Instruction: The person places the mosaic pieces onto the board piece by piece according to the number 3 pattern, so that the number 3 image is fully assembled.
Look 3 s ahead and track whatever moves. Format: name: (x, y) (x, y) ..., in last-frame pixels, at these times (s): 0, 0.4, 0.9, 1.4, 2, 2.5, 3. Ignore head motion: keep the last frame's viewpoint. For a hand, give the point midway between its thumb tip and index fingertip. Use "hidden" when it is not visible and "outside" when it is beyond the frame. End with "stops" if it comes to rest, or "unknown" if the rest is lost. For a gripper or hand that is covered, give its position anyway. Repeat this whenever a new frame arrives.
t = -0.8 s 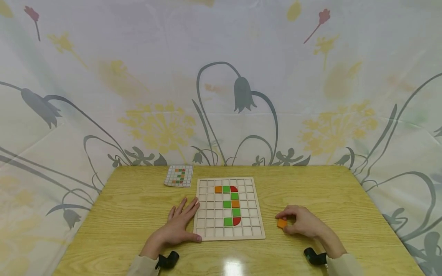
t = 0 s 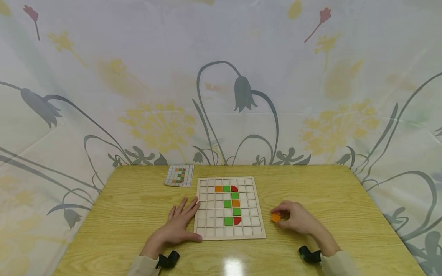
orange square mosaic tile: (276, 218) (263, 216) (243, 217) (225, 220) (220, 221) (219, 222) hidden
right hand: (274, 217) (261, 216) (241, 217) (225, 220) (221, 223) (220, 223) unknown

